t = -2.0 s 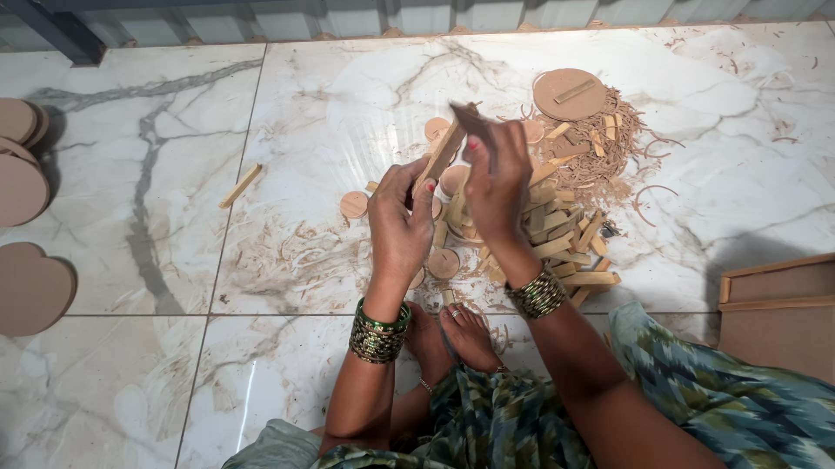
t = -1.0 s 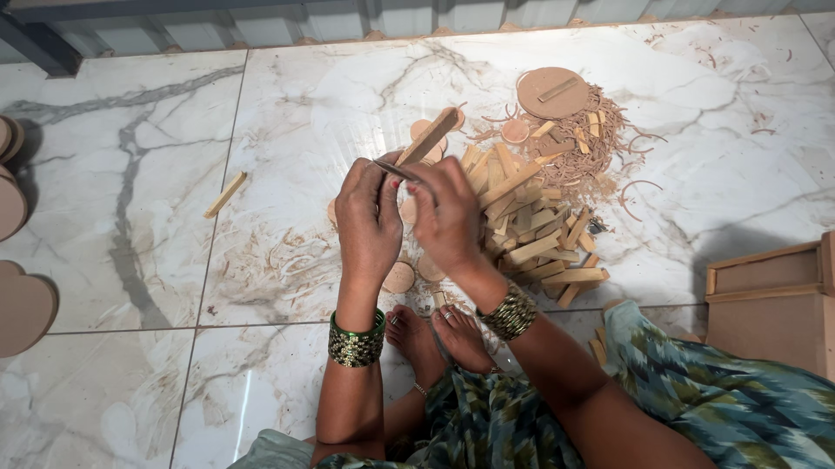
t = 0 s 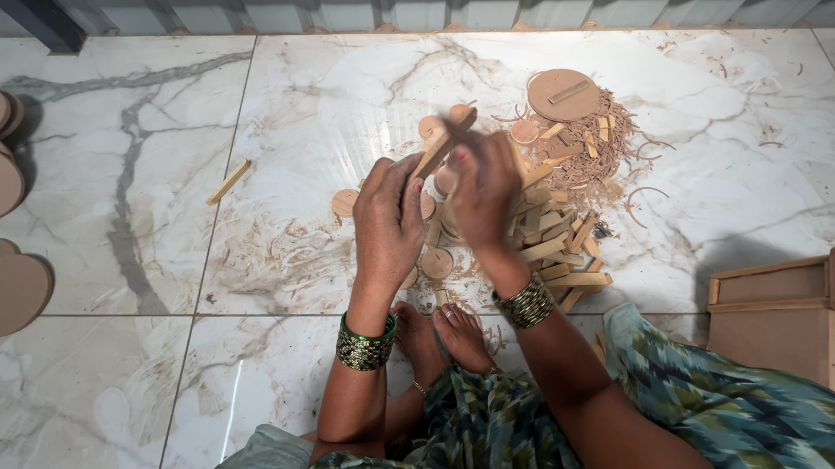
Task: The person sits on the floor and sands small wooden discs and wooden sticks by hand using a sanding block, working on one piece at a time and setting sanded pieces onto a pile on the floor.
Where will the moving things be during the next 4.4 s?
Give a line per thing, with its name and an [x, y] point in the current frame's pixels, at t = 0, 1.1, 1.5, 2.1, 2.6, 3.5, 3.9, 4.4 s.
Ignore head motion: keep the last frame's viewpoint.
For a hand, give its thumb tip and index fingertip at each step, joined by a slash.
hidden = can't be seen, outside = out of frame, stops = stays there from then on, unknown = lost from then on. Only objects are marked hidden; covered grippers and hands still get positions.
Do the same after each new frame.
dark brown sanding block: [463, 135] [495, 131] [461, 150] [501, 126] [481, 126] [587, 103] [709, 93] [672, 99]
wooden stick: [432, 152] [447, 153] [424, 159] [432, 167] [443, 155] [471, 163] hidden hidden
left hand: [414, 183]/[417, 157] [419, 173]/[418, 143] [402, 178]/[415, 154] [404, 173]/[428, 154] [421, 170]/[434, 148] [448, 192]/[459, 172] [536, 247]/[547, 221] [465, 189]/[453, 164]
right hand: [466, 148]/[463, 139] [487, 147]/[490, 141] [451, 159]/[448, 150] [488, 138]/[481, 125] [475, 136]/[469, 127] [581, 104]/[582, 92] [687, 103]/[701, 85] [653, 108]/[665, 92]

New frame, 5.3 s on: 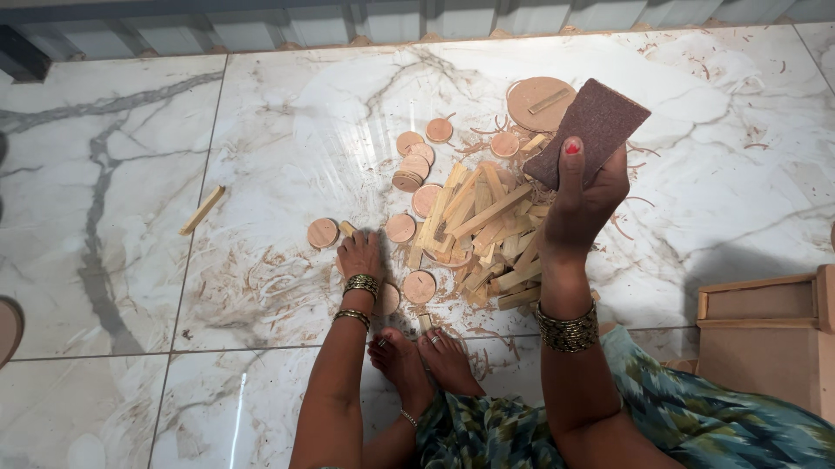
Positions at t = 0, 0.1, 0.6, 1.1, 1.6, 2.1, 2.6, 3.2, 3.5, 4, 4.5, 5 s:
dark brown sanding block: [588, 132] [592, 132] [586, 134] [552, 132] [451, 153] [395, 187] [452, 154] [391, 216] [452, 151] [443, 156] [423, 161] [400, 185]
pale wooden stick: [352, 233] [351, 234] [355, 234] [351, 193] [416, 187] [410, 170] [414, 200] [371, 199] [383, 211] [403, 195] [399, 186] [385, 189]
left hand: [372, 253]/[371, 233] [380, 255]/[370, 236] [370, 258]/[367, 238] [346, 193]/[339, 184] [397, 200]/[403, 177] [389, 197]/[395, 178] [397, 201]/[403, 175] [362, 197]/[371, 166] [366, 206]/[386, 181] [381, 205]/[403, 187] [375, 202]/[394, 194] [353, 191]/[383, 168]
right hand: [575, 142]/[581, 126] [577, 142]/[583, 128] [571, 140]/[575, 128] [533, 144]/[535, 125] [449, 166]/[448, 155] [419, 188]/[408, 176] [446, 170]/[447, 153] [390, 215]/[379, 214] [446, 163]/[440, 148] [437, 165]/[439, 143] [419, 177]/[408, 162] [405, 202]/[400, 185]

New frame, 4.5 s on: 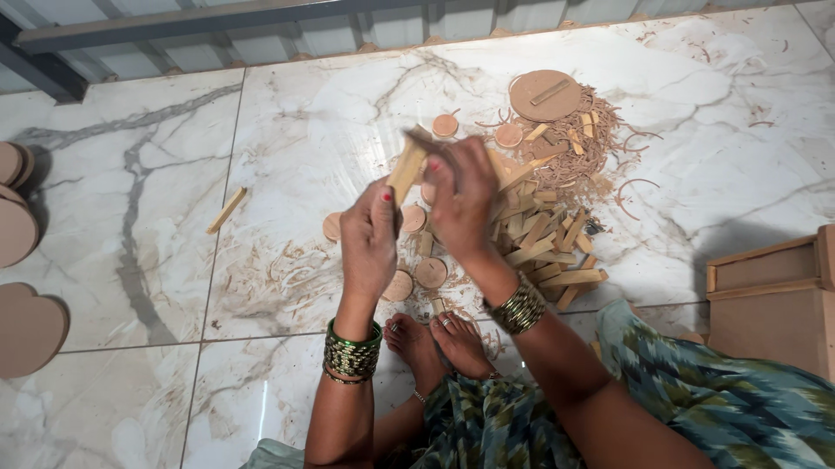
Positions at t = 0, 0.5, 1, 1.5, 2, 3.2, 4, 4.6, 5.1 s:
dark brown sanding block: [428, 146] [408, 170] [583, 103] [598, 100] [586, 100] [507, 137] [447, 145] [446, 167] [432, 171]
pale wooden stick: [407, 169] [394, 175] [441, 192] [466, 178] hidden hidden hidden hidden hidden
flat wooden stick: [425, 241] [425, 241] [425, 241] [425, 241] [425, 241] [400, 236] [413, 163] [395, 176] [401, 180]
left hand: [385, 187]/[403, 180] [365, 179]/[392, 158] [431, 197]/[434, 175] [485, 197]/[485, 182] [388, 239]/[387, 228] [401, 229]/[395, 233] [401, 182]/[410, 185] [361, 177]/[388, 162] [393, 182]/[410, 165]
right hand: [425, 160]/[415, 148] [413, 186]/[408, 171] [566, 110]/[572, 96] [582, 111]/[589, 97] [572, 112]/[577, 100] [496, 147]/[497, 138] [446, 158]/[439, 146] [449, 176]/[452, 167] [433, 177]/[433, 181]

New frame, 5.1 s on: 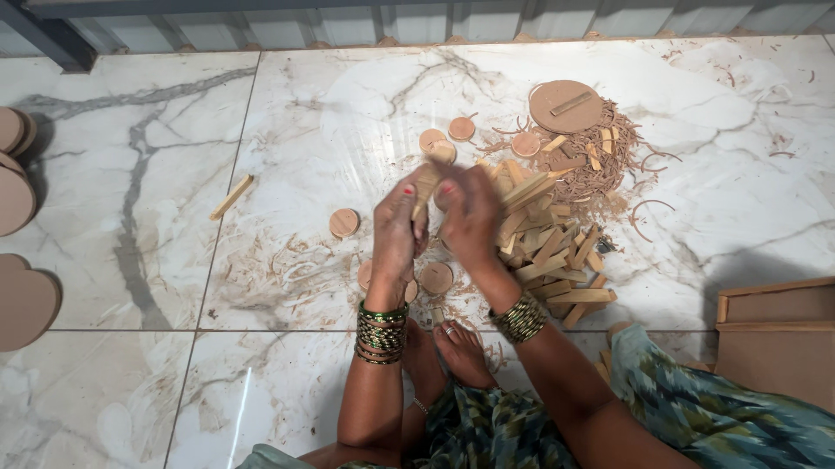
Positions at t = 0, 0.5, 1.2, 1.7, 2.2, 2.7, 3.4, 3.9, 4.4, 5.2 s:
dark brown sanding block: [447, 176] [450, 169] [460, 160] [429, 176] [473, 152] [506, 136] [488, 143] [485, 142] [453, 165] [436, 171]
flat wooden stick: [423, 188] [416, 189] [412, 170] [421, 178] [423, 175] [437, 177] [443, 180] [447, 174] [430, 170] [438, 155]
left hand: [407, 184]/[425, 168] [396, 186]/[418, 173] [419, 199]/[421, 179] [414, 211]/[423, 184] [402, 199]/[400, 172] [409, 214]/[415, 175] [423, 193]/[436, 166] [429, 193]/[437, 163] [415, 190]/[418, 159] [423, 190]/[423, 183]
right hand: [448, 182]/[448, 186] [442, 181]/[433, 173] [457, 167]/[459, 159] [440, 180]/[428, 175] [473, 160]/[479, 152] [502, 139]/[495, 138] [486, 156]/[484, 139] [483, 149]/[477, 140] [454, 174]/[444, 162] [441, 185]/[446, 185]

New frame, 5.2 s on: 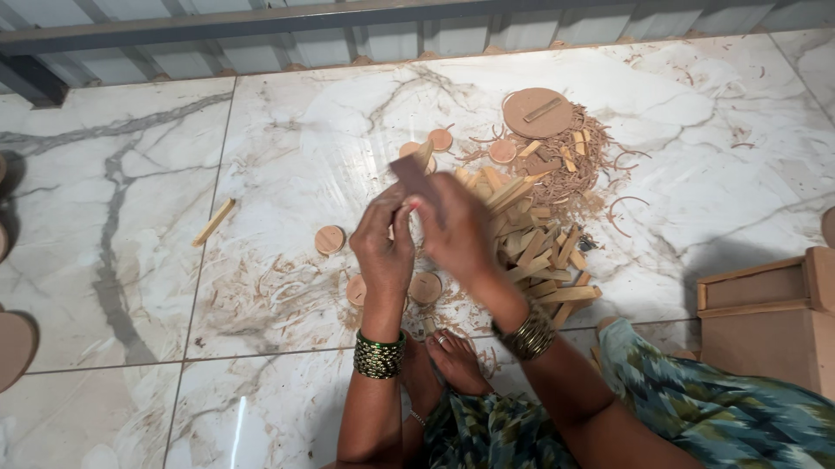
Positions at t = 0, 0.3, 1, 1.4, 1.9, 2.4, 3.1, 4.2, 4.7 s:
dark brown sanding block: [416, 182] [462, 150] [404, 196] [392, 195] [386, 206] [356, 237] [484, 157] [621, 118] [492, 155]
flat wooden stick: [417, 167] [428, 184] [385, 214] [385, 211] [383, 216] [373, 213] [440, 214] hidden hidden
small wooden disc: [359, 289] [359, 289] [359, 289] [359, 289] [359, 289] [359, 289] [359, 289] hidden [391, 242]
left hand: [405, 202]/[405, 195] [412, 211]/[411, 200] [375, 201]/[367, 171] [330, 220]/[372, 171] [302, 212]/[398, 180] [296, 218]/[382, 179] [413, 207]/[441, 186] [393, 254]/[350, 236] [377, 224]/[394, 223]
right hand: [422, 195]/[428, 195] [456, 156]/[450, 157] [404, 209]/[400, 205] [398, 213]/[402, 197] [394, 222]/[387, 208] [377, 235]/[374, 224] [484, 159]/[477, 157] [611, 125]/[615, 109] [492, 149]/[485, 145]

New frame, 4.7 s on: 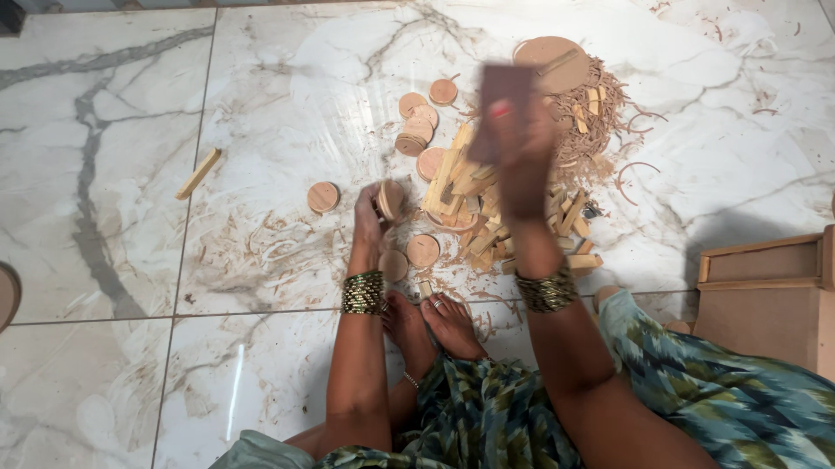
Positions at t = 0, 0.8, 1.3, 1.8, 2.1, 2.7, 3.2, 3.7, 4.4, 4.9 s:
dark brown sanding block: [502, 111] [404, 158] [384, 170] [360, 198] [379, 153] [354, 192] [356, 181] [408, 143] [328, 216] [399, 152]
small wooden disc: [388, 201] [385, 175] [385, 186] [361, 179] [380, 192] [364, 191] [352, 190] [365, 179] [351, 186] [378, 186]
left hand: [373, 182]/[391, 180] [351, 162]/[388, 139] [358, 159]/[385, 140] [330, 164]/[368, 136] [354, 164]/[378, 135] [322, 166]/[366, 137] [325, 167]/[368, 142] [332, 159]/[342, 135] [315, 168]/[357, 149] [337, 158]/[373, 119]
right hand: [503, 103]/[495, 99] [400, 163]/[409, 159] [389, 185]/[392, 170] [371, 199]/[376, 172] [382, 176]/[382, 154] [363, 207]/[360, 184] [374, 193]/[373, 173] [409, 162]/[406, 157] [354, 230]/[341, 200] [399, 169]/[402, 150]

